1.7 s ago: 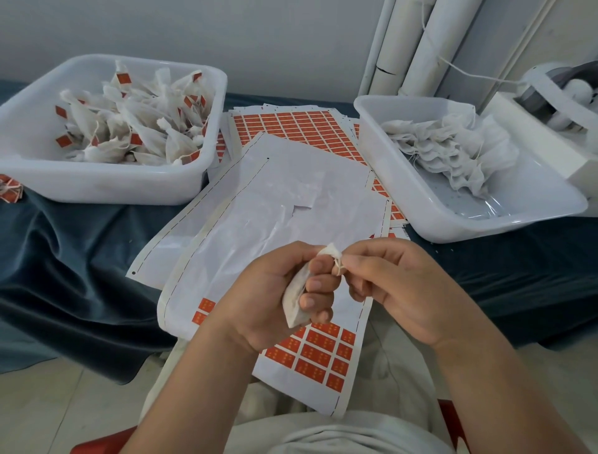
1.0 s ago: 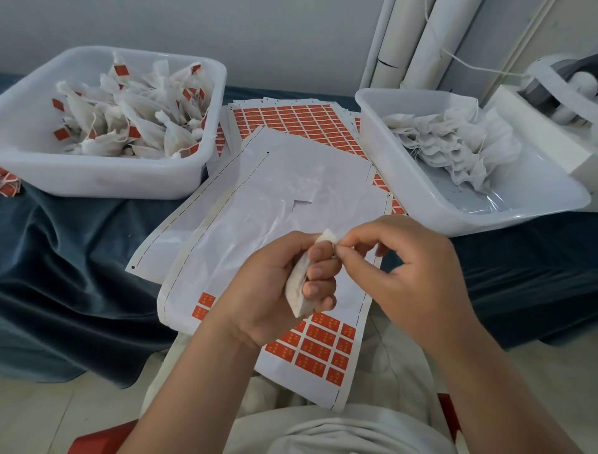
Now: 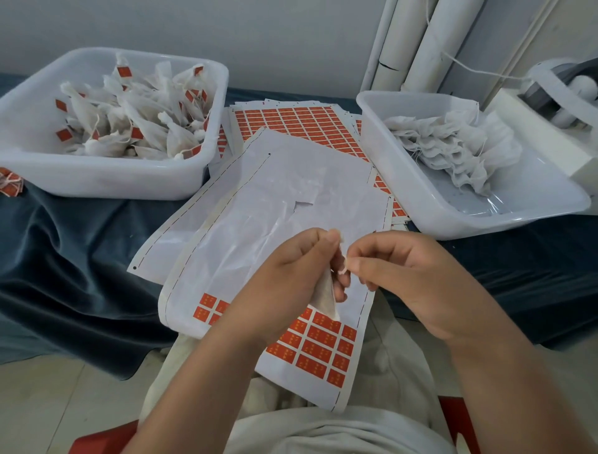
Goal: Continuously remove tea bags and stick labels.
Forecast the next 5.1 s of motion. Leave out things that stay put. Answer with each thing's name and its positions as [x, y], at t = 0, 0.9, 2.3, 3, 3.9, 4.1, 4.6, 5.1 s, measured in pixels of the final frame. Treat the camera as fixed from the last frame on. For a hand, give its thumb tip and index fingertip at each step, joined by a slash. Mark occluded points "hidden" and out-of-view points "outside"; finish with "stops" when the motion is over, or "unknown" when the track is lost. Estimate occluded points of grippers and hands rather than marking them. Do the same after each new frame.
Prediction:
white tea bag: [325, 292] [322, 283] [318, 288] [438, 331] [375, 295] [365, 291] [362, 290] [374, 290]
partly used sheet of red labels: [276, 239] [276, 239] [276, 239] [294, 250] [291, 231] [274, 213] stops
small red label: [327, 374] [327, 374] [327, 374] [327, 374] [327, 374] [327, 374] [331, 307] [334, 249]
left hand: [334, 228]/[347, 268] [319, 224]/[329, 240] [333, 236]/[336, 261] [308, 292]/[314, 236] [288, 209]/[258, 183] [355, 253]/[339, 215] [336, 249]/[339, 249] [357, 259]/[340, 241]
right hand: [349, 265]/[344, 279] [367, 234]/[372, 238] [348, 246]/[361, 274] [358, 306]/[399, 310] [358, 244]/[342, 245] [359, 239]/[346, 253] [344, 254]/[348, 274] [355, 253]/[354, 271]

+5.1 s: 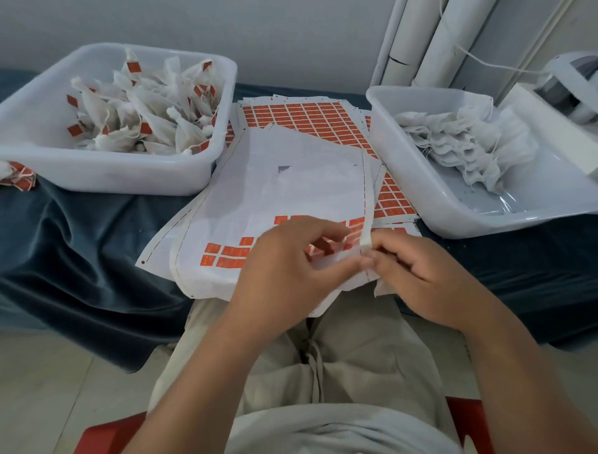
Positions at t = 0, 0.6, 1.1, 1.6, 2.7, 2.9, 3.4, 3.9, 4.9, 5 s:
white tea bag: [382, 288] [374, 290] [447, 258] hidden [326, 303] [350, 309] [336, 302] [333, 295] [321, 290] [321, 288]
partly used sheet of red labels: [285, 211] [286, 211] [322, 201] [329, 219] [309, 216] stops
small red label: [342, 246] [324, 244] [302, 205] [307, 217] [348, 241] [358, 256] [359, 255] [361, 253] [345, 245] [345, 242]
left hand: [366, 257]/[349, 239] [317, 232]/[324, 239] [286, 203]/[301, 201] [291, 212]/[306, 211] [329, 229]/[341, 240] [341, 238]/[350, 250] [341, 236]/[349, 249] [324, 223]/[352, 241] [339, 233]/[324, 202] [336, 228]/[321, 199]
right hand: [364, 251]/[362, 269] [358, 258]/[364, 275] [436, 209]/[423, 213] [446, 254]/[459, 273] [354, 259]/[359, 270] [357, 245]/[362, 260] [364, 236]/[373, 250] [366, 232]/[372, 250] [349, 235]/[346, 270] [352, 234]/[349, 267]

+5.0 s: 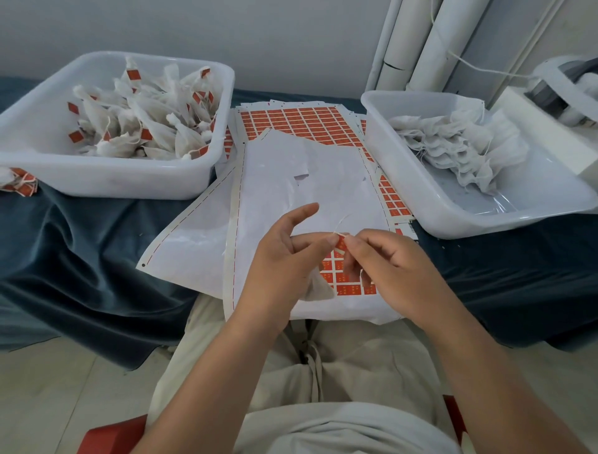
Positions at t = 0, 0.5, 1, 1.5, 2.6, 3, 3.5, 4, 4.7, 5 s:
white tea bag: [319, 287] [322, 285] [250, 195] hidden [101, 98] stops
white tea bag: hidden hidden hidden hidden hidden [466, 181] [373, 226] [325, 256] [320, 266] [329, 269]
small red label: [341, 242] [338, 238] [251, 148] hidden [86, 82] stops
left hand: [332, 229]/[317, 201] [336, 235]/[337, 224] [249, 137]/[251, 139] [142, 33]/[153, 35] [339, 238]/[343, 259] [334, 239]/[339, 260] [358, 232]/[340, 199] [331, 230]/[332, 249] [338, 238]/[342, 249] [351, 257]/[346, 278]
right hand: [348, 234]/[346, 267] [341, 241]/[338, 264] [350, 237]/[336, 263] [339, 256]/[335, 274] [443, 191]/[447, 212] [477, 154]/[489, 175] [383, 195]/[371, 208] [359, 235]/[354, 252] [397, 211]/[397, 235] [401, 209]/[406, 227]

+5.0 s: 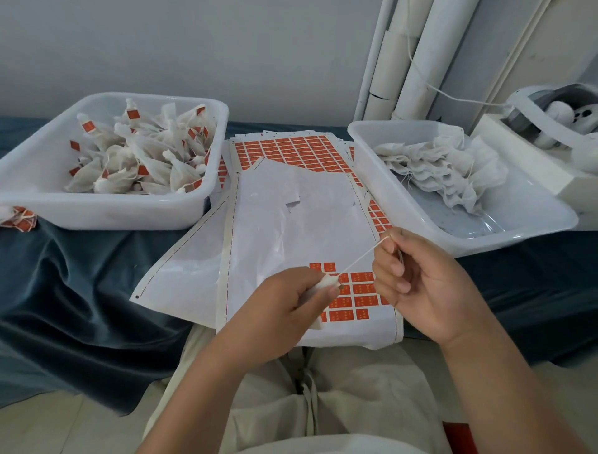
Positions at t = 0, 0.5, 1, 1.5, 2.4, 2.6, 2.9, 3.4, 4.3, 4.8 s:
white tea bag: [318, 298] [323, 298] [309, 272] [312, 296] [330, 300] [325, 324] [315, 311] [309, 311] [294, 325] [300, 317]
left hand: [337, 285]/[334, 306] [329, 270]/[352, 283] [313, 257]/[331, 278] [310, 261]/[344, 278] [324, 286]/[315, 316] [332, 307]/[318, 328] [315, 272]/[324, 311] [314, 271]/[325, 303] [303, 282]/[299, 313] [314, 274]/[299, 312]
right hand: [384, 237]/[389, 254] [350, 254]/[344, 276] [320, 287]/[317, 301] [336, 287]/[334, 295] [338, 286]/[334, 285] [332, 293]/[330, 293] [337, 275]/[331, 278] [338, 275]/[334, 284] [328, 282]/[320, 276] [333, 278]/[328, 284]

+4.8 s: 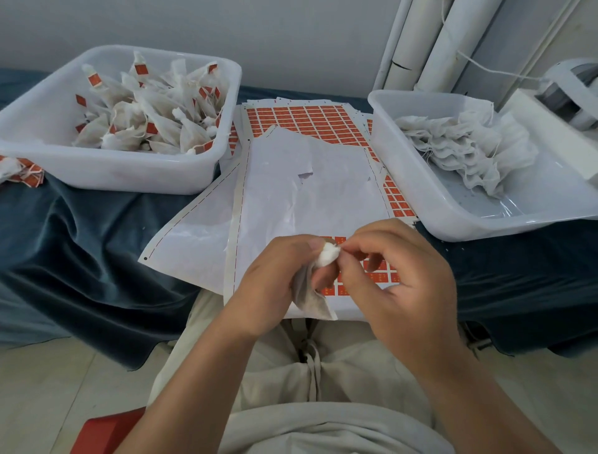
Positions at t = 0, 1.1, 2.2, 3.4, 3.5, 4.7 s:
white tea bag: [312, 286] [319, 277] [330, 278] [326, 279] [328, 279] [324, 270]
left hand: [330, 242]/[312, 280] [334, 240]/[317, 267] [338, 228]/[340, 264] [335, 227]/[335, 264] [335, 227]/[335, 264] [327, 219]/[334, 244]
right hand: [349, 248]/[343, 254] [346, 252]/[350, 257] [358, 260]/[357, 270] [360, 264]/[354, 281] [360, 266]/[353, 283] [376, 231]/[395, 264]

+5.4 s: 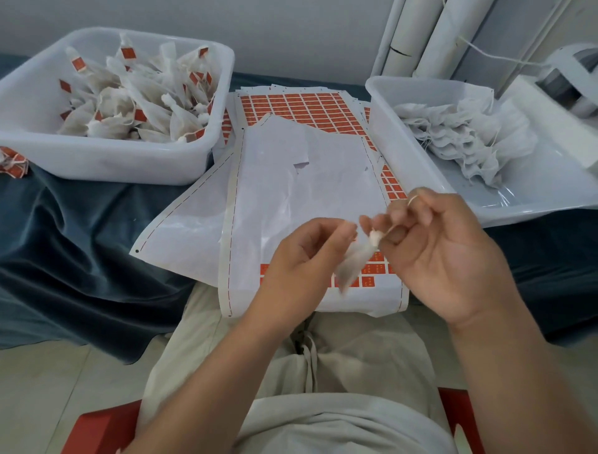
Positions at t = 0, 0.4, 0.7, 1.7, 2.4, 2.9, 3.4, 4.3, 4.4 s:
white tea bag: [355, 260] [452, 296] [447, 312] [374, 288] [375, 286] [382, 283] [382, 284] [428, 250] [416, 254]
partly used sheet of red labels: [305, 208] [308, 212] [296, 205] [297, 201] [298, 202] [299, 203] [291, 203] [299, 201] [299, 201]
small red label: [361, 281] [361, 281] [361, 281] hidden hidden [333, 249] [339, 248] [287, 200] [296, 203]
left hand: [348, 225]/[357, 235] [343, 271]/[319, 220] [330, 271]/[311, 216] [342, 243]/[335, 238] [337, 245]/[333, 251] [329, 245]/[332, 254] [339, 242]/[332, 253] [270, 198]/[289, 200] [274, 202]/[292, 203]
right hand: [410, 194]/[429, 222] [392, 246]/[395, 269] [376, 278]/[386, 292] [350, 242]/[335, 231] [350, 243]/[335, 243] [352, 253]/[337, 241] [349, 253]/[336, 234] [445, 196]/[422, 174] [420, 198]/[409, 168]

